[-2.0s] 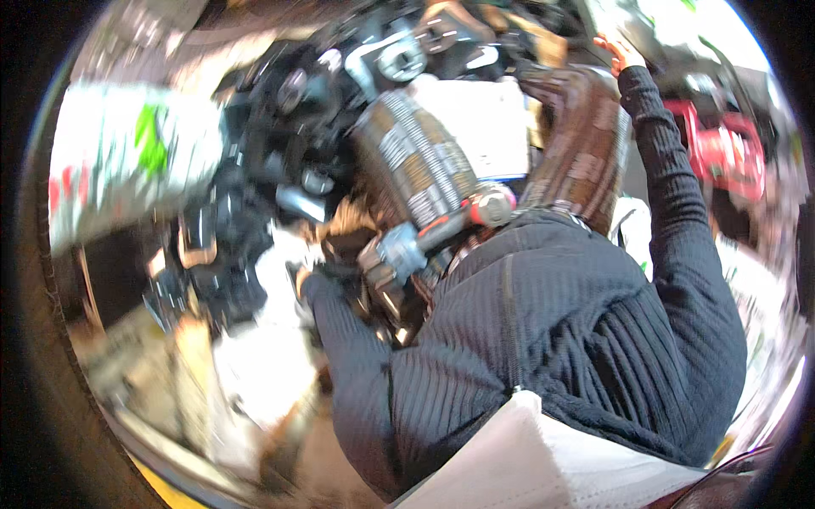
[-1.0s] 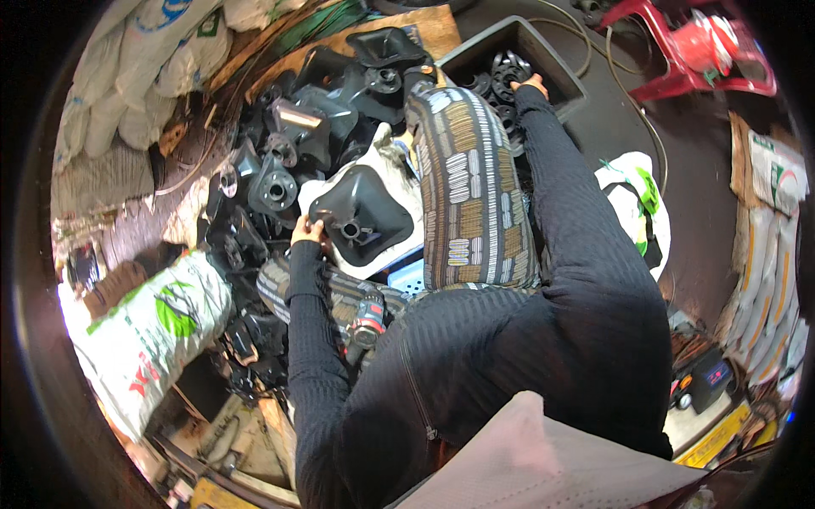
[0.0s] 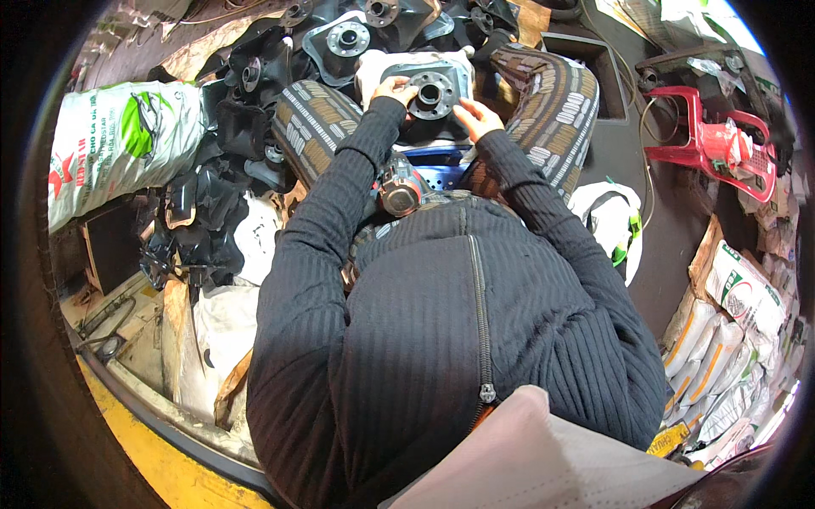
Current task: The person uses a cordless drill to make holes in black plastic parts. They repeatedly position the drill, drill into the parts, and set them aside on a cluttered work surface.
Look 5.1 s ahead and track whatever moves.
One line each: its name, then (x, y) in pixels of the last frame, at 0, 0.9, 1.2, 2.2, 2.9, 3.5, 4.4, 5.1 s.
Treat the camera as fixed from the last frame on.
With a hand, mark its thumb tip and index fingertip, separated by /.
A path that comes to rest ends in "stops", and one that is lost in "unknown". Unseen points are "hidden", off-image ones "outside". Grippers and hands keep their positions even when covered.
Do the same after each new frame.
blue cordless drill: (399, 191) (403, 186) (350, 159) (351, 158) (352, 96) (369, 65) (375, 62) (375, 67)
black round flange with holes: (430, 95) (432, 95) (432, 95) (432, 95) (418, 100) (407, 97) (405, 100) (409, 104)
left hand: (416, 90)/(406, 79) (389, 203)/(388, 149) (363, 190)/(362, 164) (367, 195)/(358, 160) (369, 130)/(351, 88) (377, 95)/(364, 72) (384, 92)/(371, 70) (376, 99)/(380, 63)
right hand: (453, 111)/(460, 101) (474, 122)/(470, 90) (480, 125)/(499, 68) (458, 129)/(437, 77) (437, 88)/(433, 80) (428, 87)/(425, 83) (426, 91)/(423, 87) (428, 102)/(430, 103)

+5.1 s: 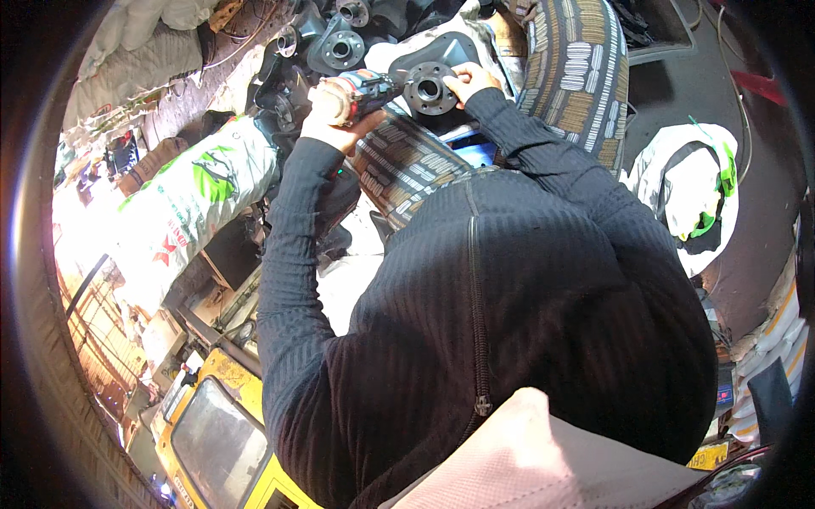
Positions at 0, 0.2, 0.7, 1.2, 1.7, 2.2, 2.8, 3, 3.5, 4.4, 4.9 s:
blue cordless drill: (354, 97) (362, 99) (359, 109) (399, 193) (420, 191) (420, 190) (404, 187) (408, 185) (410, 183) (372, 212) (355, 214)
handful of small screws: hidden hidden hidden hidden hidden hidden (603, 109) (605, 113) (613, 109) (492, 136) (483, 130)
left hand: (374, 121)/(362, 84) (383, 124)/(369, 87) (380, 129)/(376, 92) (412, 198)/(405, 174) (427, 212)/(408, 189) (429, 211)/(408, 178) (421, 206)/(402, 179) (422, 203)/(405, 176) (424, 200)/(406, 178) (403, 236)/(392, 217) (388, 242)/(375, 221)
right hand: (445, 81)/(452, 76) (446, 81)/(453, 78) (439, 74)/(454, 50) (594, 119)/(591, 106) (582, 102)/(587, 95) (592, 101)/(597, 96) (608, 95)/(603, 95) (611, 101)/(606, 94) (616, 100)/(610, 93) (495, 102)/(492, 123) (482, 95)/(470, 106)

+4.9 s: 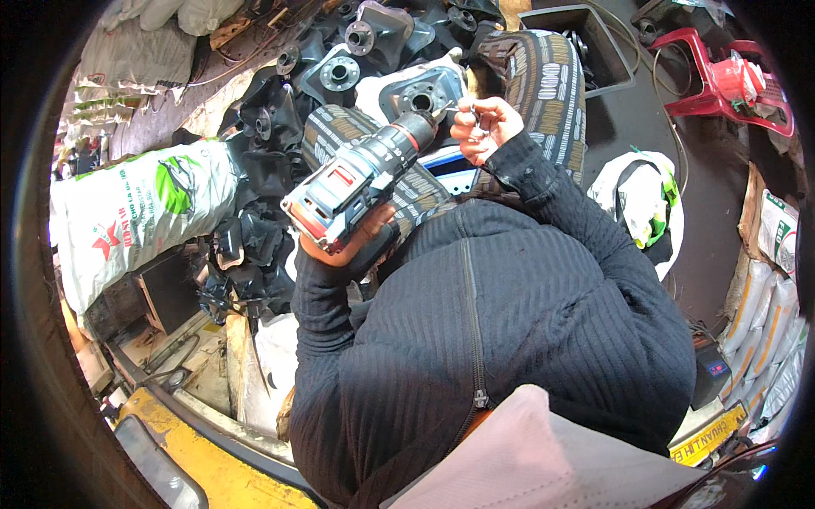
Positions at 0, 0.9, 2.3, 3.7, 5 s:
blue cordless drill: (359, 178) (368, 174) (371, 152) (403, 148) (396, 135)
black round flange with holes: (422, 101) (422, 101) (422, 101) (422, 101) (412, 117)
handful of small screws: (478, 130) (459, 126) hidden (461, 126) hidden
left hand: (389, 215)/(379, 189) (399, 201)/(387, 177) (397, 171)/(361, 150) (434, 173)/(412, 142) (411, 161)/(394, 131)
right hand: (479, 99)/(469, 107) (456, 99)/(433, 100) (461, 108)/(449, 113) (452, 109)/(441, 102) (438, 115)/(435, 118)

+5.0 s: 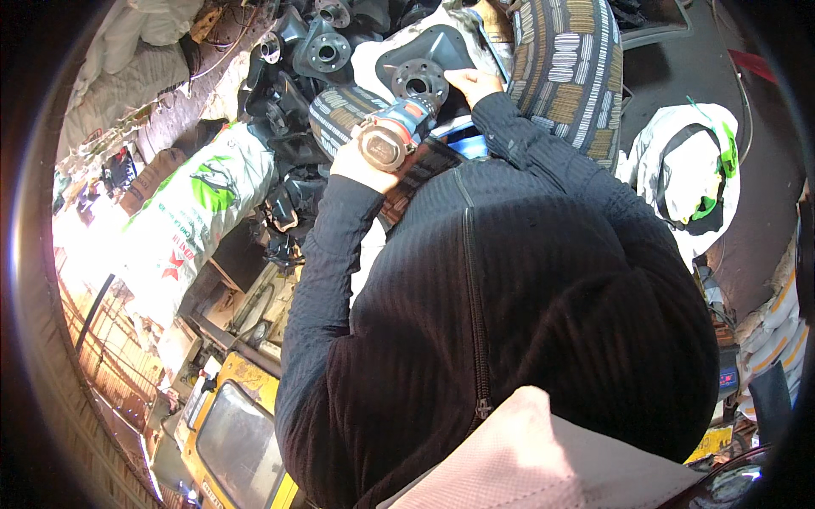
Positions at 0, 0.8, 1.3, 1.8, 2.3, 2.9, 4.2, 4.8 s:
blue cordless drill: (395, 130) (399, 128) (397, 162) (405, 160) (376, 136) (376, 108) (383, 107) (422, 191)
black square plastic horn: (424, 69) (425, 68) (423, 68) (423, 68) (423, 68) (427, 66) (429, 69) (405, 52)
black round flange with holes: (418, 84) (419, 82) (418, 82) (418, 82) (418, 82) (423, 86) (422, 96) (407, 33)
left hand: (416, 157)/(394, 123) (420, 151)/(395, 123) (427, 189)/(412, 160) (435, 184)/(417, 149) (407, 161)/(378, 121) (397, 129)/(377, 101) (401, 124)/(383, 102) (426, 212)/(403, 175)
right hand: (446, 77)/(445, 77) (449, 65)/(449, 68) (463, 83)/(449, 60) (459, 73)/(439, 60) (468, 65)/(457, 63) (438, 86)/(447, 88) (438, 91)/(452, 93) (405, 29)/(416, 29)

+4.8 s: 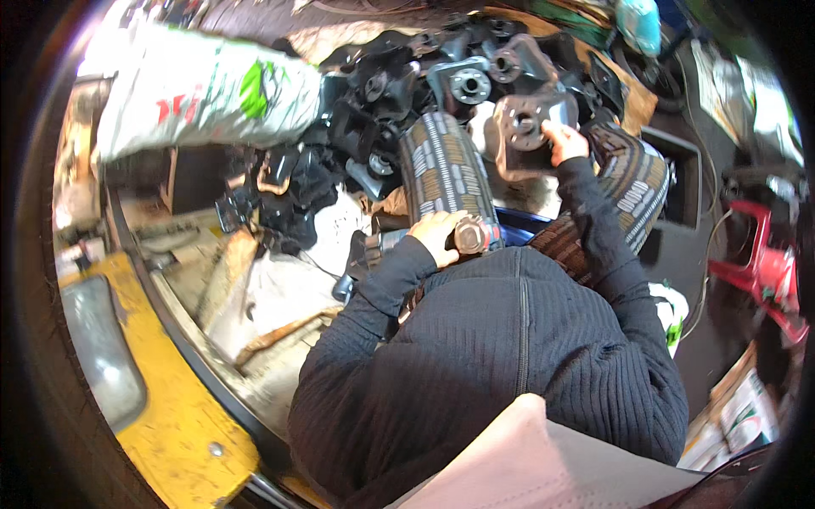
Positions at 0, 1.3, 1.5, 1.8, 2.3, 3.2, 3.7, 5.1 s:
blue cordless drill: (465, 235) (448, 240) (448, 240) (448, 240) (448, 240) (469, 244) (468, 240) (457, 201)
black square plastic horn: (535, 134) (426, 91) stops
black round flange with holes: (525, 123) (408, 94) stops
black square plastic horn: hidden (343, 137) (488, 116) (502, 159) (517, 157) stops
black round flange with holes: hidden hidden (667, 174) (662, 171) (698, 162) (521, 146) (516, 150) (520, 157)
left hand: (460, 253)/(464, 211) (302, 158)/(296, 154) (445, 109)/(438, 99) (460, 152)/(458, 138) (469, 166)/(469, 152) (443, 250)/(457, 220) (449, 253)/(462, 212) (462, 239)/(470, 213)
right hand: (544, 121)/(544, 126) (705, 154)/(700, 160) (666, 195)/(671, 204) (663, 183)/(668, 187) (700, 169)/(704, 174) (535, 170)/(534, 159) (526, 180)/(528, 170) (542, 186)/(533, 168)

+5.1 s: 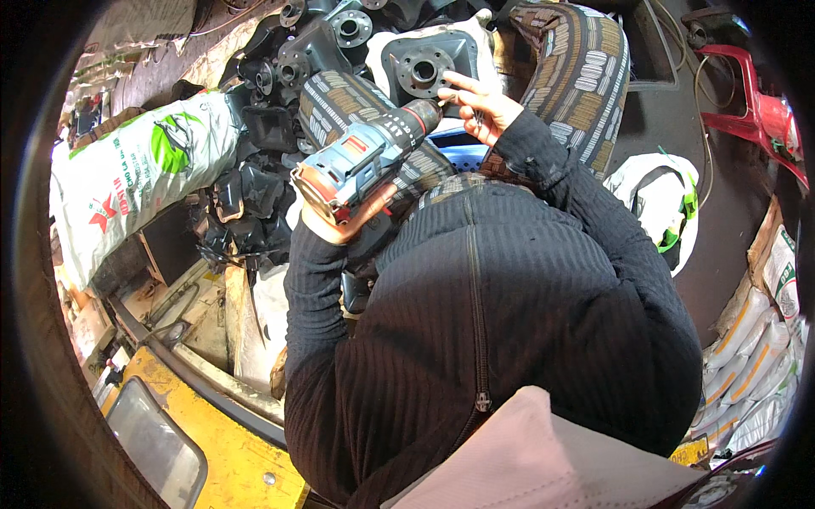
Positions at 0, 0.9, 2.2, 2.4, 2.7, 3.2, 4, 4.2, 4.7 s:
blue cordless drill: (363, 159) (357, 180) (357, 115) (356, 127) (355, 135) (356, 126) (369, 113) (371, 122) (359, 125)
left hand: (385, 196)/(378, 167) (365, 223)/(348, 180) (370, 143)/(358, 108) (370, 154)/(356, 119) (371, 155)/(357, 126) (373, 147)/(360, 124) (377, 135)/(367, 110) (376, 138)/(370, 115) (383, 147)/(376, 112)
right hand: (463, 94)/(447, 78) (461, 135)/(428, 127) (426, 69)/(436, 75) (430, 77)/(438, 84) (429, 84)/(437, 87) (431, 80)/(443, 90) (433, 72)/(444, 76) (434, 74)/(442, 77) (441, 66)/(447, 67)

